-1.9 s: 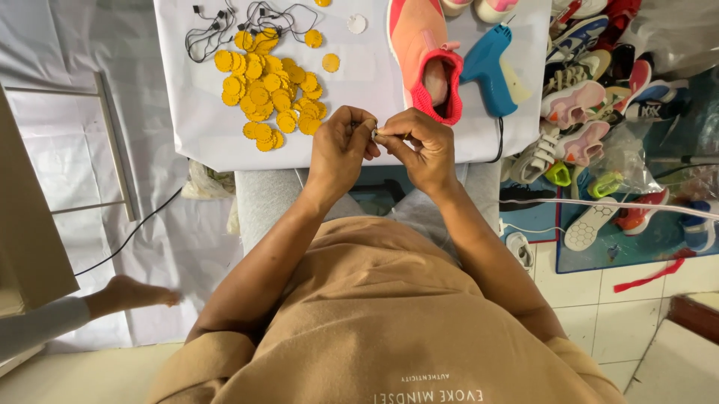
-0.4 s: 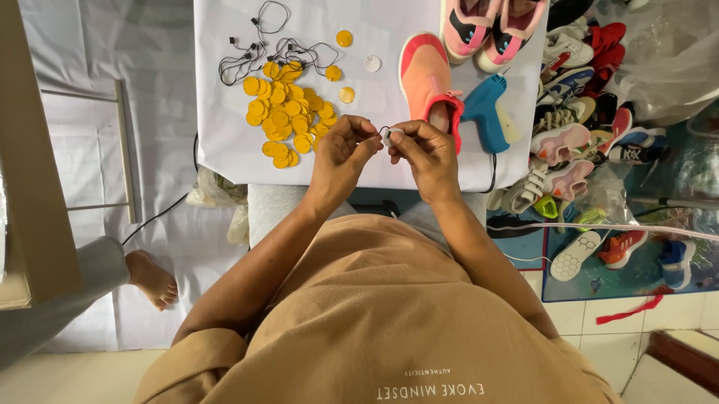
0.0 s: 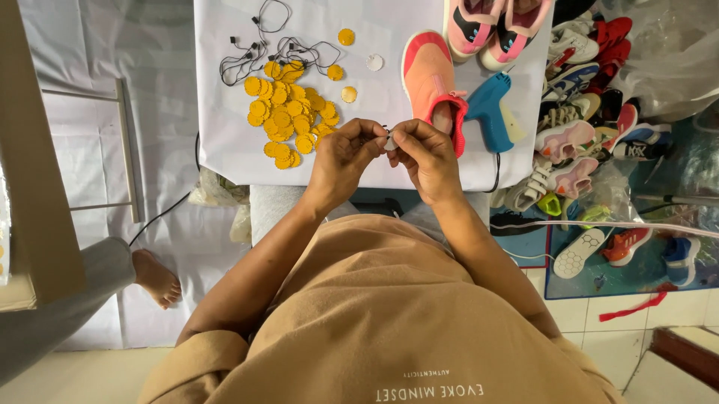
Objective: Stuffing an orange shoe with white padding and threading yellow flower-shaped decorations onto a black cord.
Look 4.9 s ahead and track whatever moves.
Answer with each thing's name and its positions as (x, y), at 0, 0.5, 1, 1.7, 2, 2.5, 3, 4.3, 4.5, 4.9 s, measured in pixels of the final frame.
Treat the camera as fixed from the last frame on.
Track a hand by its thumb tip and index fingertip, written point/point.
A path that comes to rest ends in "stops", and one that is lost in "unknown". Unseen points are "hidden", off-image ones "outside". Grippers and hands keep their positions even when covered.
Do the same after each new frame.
black tag cord: (384, 129) (387, 128) (387, 128) (385, 121) (383, 118) (385, 121) (387, 123) (380, 115) (361, 106) (326, 77)
left hand: (384, 143)/(386, 139) (389, 150)/(386, 138) (390, 148)/(386, 140) (389, 143)/(385, 134) (388, 139)/(386, 134) (392, 138)/(392, 129) (389, 139)/(390, 133) (386, 133)/(382, 127) (361, 114)/(358, 106) (307, 57)/(304, 42)
right hand: (397, 133)/(392, 135) (396, 134)/(395, 135) (396, 138)/(393, 139) (399, 135)/(394, 131) (396, 133)/(392, 129) (396, 136)/(392, 130) (399, 137)/(396, 133) (396, 139)/(394, 135) (394, 142)/(394, 137) (397, 157)/(396, 152)

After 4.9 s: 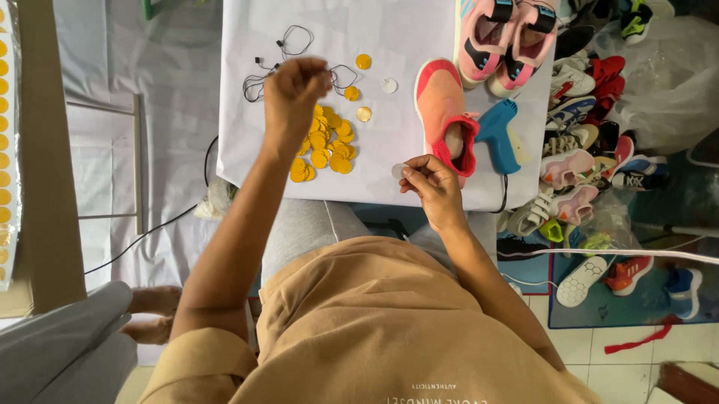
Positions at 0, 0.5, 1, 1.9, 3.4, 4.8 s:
small white disc: (399, 171) (395, 175) (405, 175) (391, 180) hidden (367, 96)
black tag cord: (347, 100) (309, 68) (267, 32) stops
yellow disc: (352, 93) (352, 93) (362, 124) (379, 172) (383, 166) (365, 112)
left hand: (326, 78)/(325, 64) (282, 49)/(277, 25) (351, 96)/(352, 94) (384, 176)/(380, 170) (289, 46)/(294, 47) (270, 49)/(283, 18)
right hand: (407, 173)/(406, 168) (405, 176)/(402, 174) (411, 176)/(404, 167) (402, 174)/(396, 171) (388, 166)/(383, 159) (379, 138)/(377, 118)

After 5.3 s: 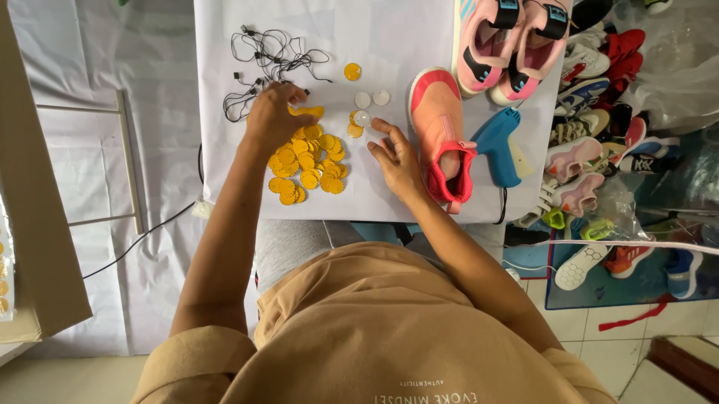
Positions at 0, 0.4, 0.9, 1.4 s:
left hand: (310, 118)/(303, 100) (272, 115)/(277, 106) (273, 127)/(285, 105) (297, 144)/(313, 119)
right hand: (369, 145)/(373, 125) (371, 146)/(372, 127) (371, 149)/(369, 129) (362, 159)/(363, 134)

